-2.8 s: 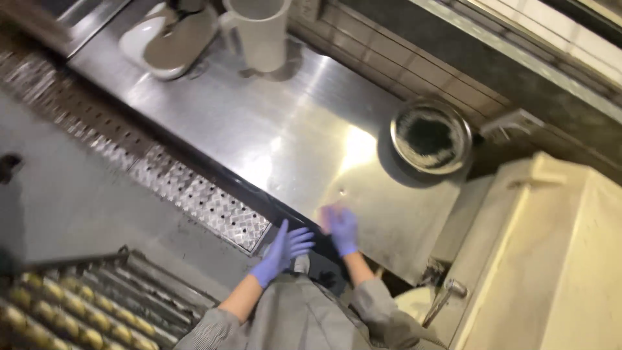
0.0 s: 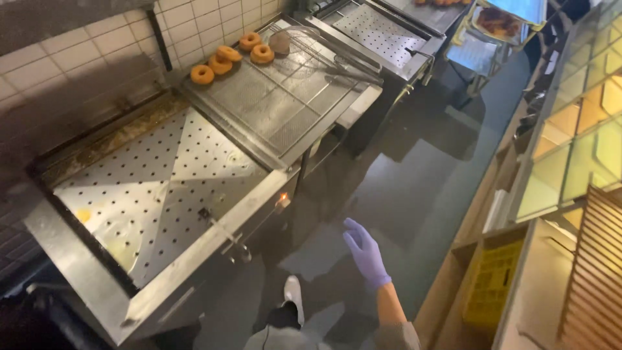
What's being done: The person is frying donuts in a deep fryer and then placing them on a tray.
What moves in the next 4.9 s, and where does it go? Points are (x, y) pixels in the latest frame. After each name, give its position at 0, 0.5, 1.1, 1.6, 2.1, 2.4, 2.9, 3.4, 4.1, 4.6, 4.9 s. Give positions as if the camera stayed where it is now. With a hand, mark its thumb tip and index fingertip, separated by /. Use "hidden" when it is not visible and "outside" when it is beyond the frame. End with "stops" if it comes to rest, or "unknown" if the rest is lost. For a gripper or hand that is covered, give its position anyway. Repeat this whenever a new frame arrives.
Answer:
metal tongs: (356, 70) (356, 70) (346, 67) (286, 54) (286, 69) (278, 70) (317, 90) (287, 95) (226, 119) (254, 141) (335, 98)
golden ring donut: (262, 54) (262, 54) (262, 54) (262, 54) (268, 51) (264, 57) (281, 65) (272, 68) (183, 84) hidden hidden
right hand: (346, 234)/(347, 219) (364, 103)/(368, 94) (358, 81)/(364, 70) (295, 63)/(300, 56) (299, 73)/(301, 64) (288, 73)/(290, 61) (324, 88)/(325, 96) (295, 94)/(298, 101) (248, 127)/(245, 131) (280, 152)/(275, 149) (343, 112)/(353, 103)

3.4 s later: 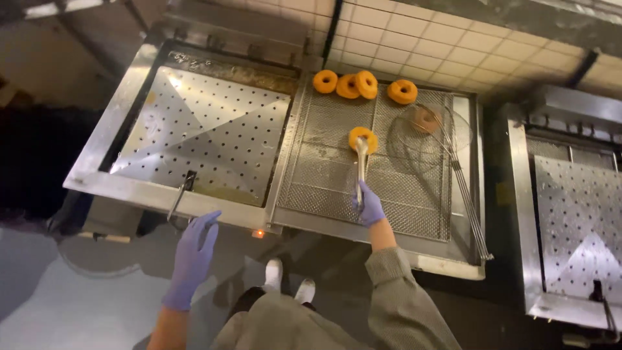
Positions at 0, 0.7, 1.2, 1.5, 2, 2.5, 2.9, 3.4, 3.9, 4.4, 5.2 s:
metal tongs: (362, 173) (247, 143) (268, 178) (389, 231) (448, 224) (454, 218) stops
golden ring donut: (363, 141) (209, 88) hidden hidden hidden hidden hidden hidden hidden hidden hidden
perforated metal fryer lid: (206, 134) (206, 134) (206, 134) (206, 134) (206, 134) (206, 134) (206, 134) (206, 134) (213, 143) (194, 127) (176, 7)
left hand: (214, 228)/(216, 214) (65, 274)/(68, 260) (77, 269)/(84, 267) (135, 258)/(134, 251) (250, 257)/(250, 254) (190, 289)/(190, 286) (53, 334)/(59, 328) outside outside outside outside
right hand: (361, 183)/(355, 190) (230, 171)/(233, 170) (257, 213)/(257, 206) (365, 254)/(389, 259) (439, 253)/(463, 249) (450, 253)/(471, 254) (294, 219)/(297, 226) (210, 249)/(209, 242) (195, 234)/(194, 231) (175, 228)/(179, 231) outside/(152, 14)

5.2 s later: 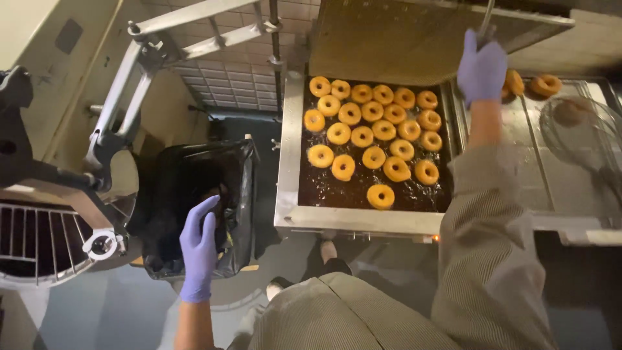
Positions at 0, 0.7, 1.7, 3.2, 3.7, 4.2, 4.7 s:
perforated metal fryer lid: (423, 37) (414, 10) (394, 46) stops
long-handled wire skimmer: (593, 136) (593, 136) (593, 136) (512, 125) (441, 149) (424, 194) (400, 197)
scoopful of six donuts: (394, 167) (394, 167) (394, 167) (394, 167) (394, 167) (413, 177) (402, 174)
left hand: (212, 214)/(215, 199) (285, 287)/(275, 276) (505, 257)/(502, 243) outside (443, 311)/(436, 294) (409, 230)/(405, 215) (372, 230)/(372, 216)
right hand: (470, 30)/(468, 52) outside outside (557, 200)/(547, 196) (494, 214)/(495, 217) (487, 242)/(486, 245) (455, 244)/(457, 251)

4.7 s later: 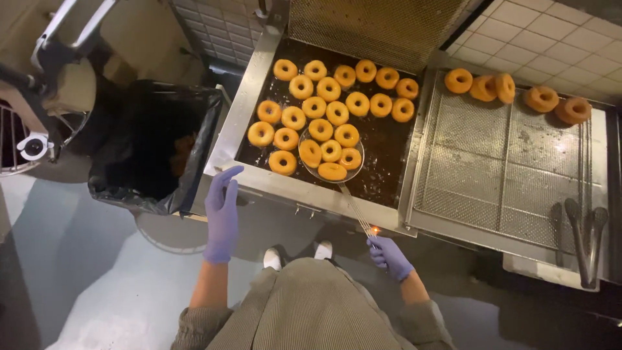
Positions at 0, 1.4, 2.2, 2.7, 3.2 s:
long-handled wire skimmer: (342, 183) (351, 145) (368, 128) (457, 172) (392, 138)
scoopful of six donuts: (330, 153) (544, 156) stops
scoopful of seven donuts: (379, 91) (379, 91) (366, 87) (480, 136) (504, 153)
left hand: (234, 184)/(241, 171) (234, 178)/(240, 167) (207, 195)/(211, 184) (250, 172)/(257, 161) (236, 175)/(242, 165)
right hand: (372, 239)/(371, 246) (384, 191)/(384, 197) (378, 174)/(377, 179) (439, 216)/(438, 222) (395, 196)/(390, 198)

